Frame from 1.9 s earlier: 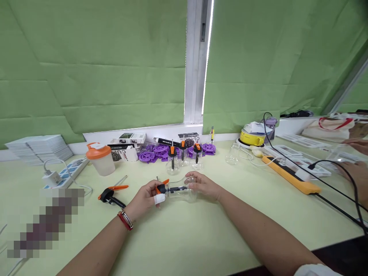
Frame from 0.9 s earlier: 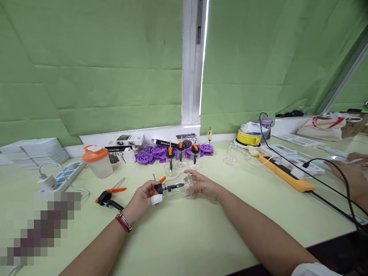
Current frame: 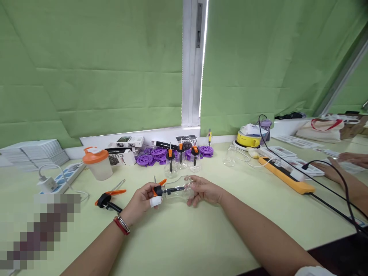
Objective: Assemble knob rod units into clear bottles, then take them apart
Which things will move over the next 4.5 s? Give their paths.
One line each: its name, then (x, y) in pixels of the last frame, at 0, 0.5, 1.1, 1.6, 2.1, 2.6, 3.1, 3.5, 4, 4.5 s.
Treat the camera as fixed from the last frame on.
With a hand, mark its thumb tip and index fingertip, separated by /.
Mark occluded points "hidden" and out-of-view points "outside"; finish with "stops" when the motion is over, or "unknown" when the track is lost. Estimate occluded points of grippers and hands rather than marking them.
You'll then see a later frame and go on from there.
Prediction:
right hand: (191, 185)/(185, 179) (191, 173)/(186, 185) (190, 173)/(187, 190) (188, 183)/(184, 181) (188, 186)/(184, 173) (189, 176)/(185, 187) (188, 183)/(183, 177) (189, 179)/(183, 184) (188, 179)/(182, 182) (188, 186)/(183, 172)

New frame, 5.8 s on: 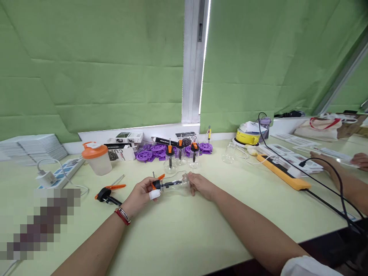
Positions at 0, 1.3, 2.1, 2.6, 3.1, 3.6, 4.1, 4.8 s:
black and orange knob rod unit: (157, 184) (157, 184) (157, 183) (157, 184) (156, 184) (155, 182) (155, 184) (153, 175)
clear bottle: (176, 183) (176, 183) (175, 181) (176, 184) (175, 183) (174, 181) (174, 184) (165, 186)
left hand: (162, 190)/(161, 183) (163, 191)/(161, 182) (162, 189)/(161, 181) (162, 190)/(161, 181) (161, 191)/(160, 182) (160, 189)/(160, 180) (160, 189)/(159, 181) (156, 183)/(146, 167)
right hand: (187, 173)/(181, 177) (186, 177)/(181, 172) (185, 180)/(182, 167) (187, 173)/(181, 175) (186, 176)/(181, 172) (185, 182)/(182, 165) (184, 181)/(180, 170) (167, 200)/(169, 178)

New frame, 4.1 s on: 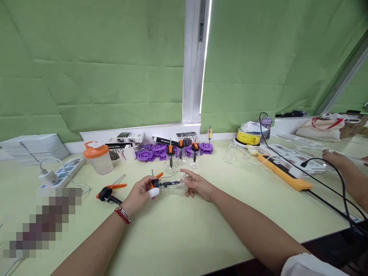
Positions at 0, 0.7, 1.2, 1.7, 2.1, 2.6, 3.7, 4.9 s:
black and orange knob rod unit: (156, 183) (153, 174) (151, 161) (154, 153) stops
clear bottle: (174, 183) (166, 186) (154, 174) (155, 165) stops
black and orange knob rod unit: (106, 195) (106, 195) (106, 195) (106, 195) (106, 195) (108, 193) (135, 184) (153, 189)
clear bottle: (229, 154) (229, 154) (229, 154) (229, 154) (229, 154) (230, 152) (182, 172) (176, 185)
left hand: (161, 189)/(160, 181) (157, 183)/(147, 167) (152, 183)/(148, 169) (151, 176)/(151, 163) (143, 171)/(140, 161) (121, 180)/(112, 184) (138, 173)/(137, 178) (154, 177)/(154, 183)
right hand: (184, 181)/(181, 170) (168, 199)/(170, 177) (156, 188)/(162, 179) (158, 189)/(158, 180) (185, 165)/(184, 161) (224, 158)/(239, 154) (191, 181)/(186, 161) (187, 195)/(178, 174)

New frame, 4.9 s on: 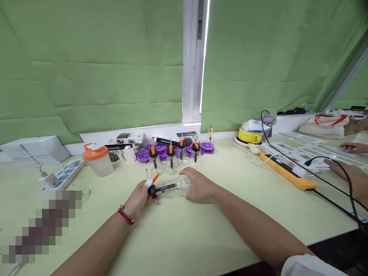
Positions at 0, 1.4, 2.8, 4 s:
right hand: (188, 197)/(179, 175) (186, 201)/(178, 176) (183, 196)/(182, 177) (185, 189)/(181, 176)

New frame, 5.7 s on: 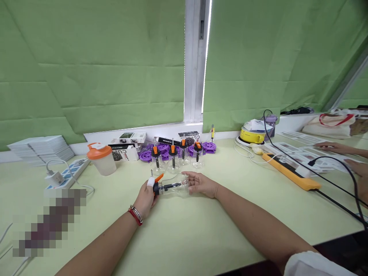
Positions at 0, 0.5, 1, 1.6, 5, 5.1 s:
right hand: (189, 189)/(182, 174) (187, 174)/(184, 181) (186, 173)/(184, 184) (185, 172)/(188, 185) (186, 179)/(181, 182) (186, 177)/(182, 183)

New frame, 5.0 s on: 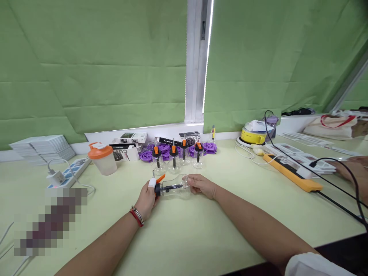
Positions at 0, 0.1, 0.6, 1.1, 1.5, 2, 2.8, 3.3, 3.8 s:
right hand: (187, 179)/(182, 182) (187, 178)/(183, 183) (187, 173)/(185, 187) (188, 192)/(182, 171) (187, 188)/(182, 173) (187, 175)/(184, 187) (187, 186)/(181, 174) (187, 182)/(182, 180) (187, 179)/(183, 184)

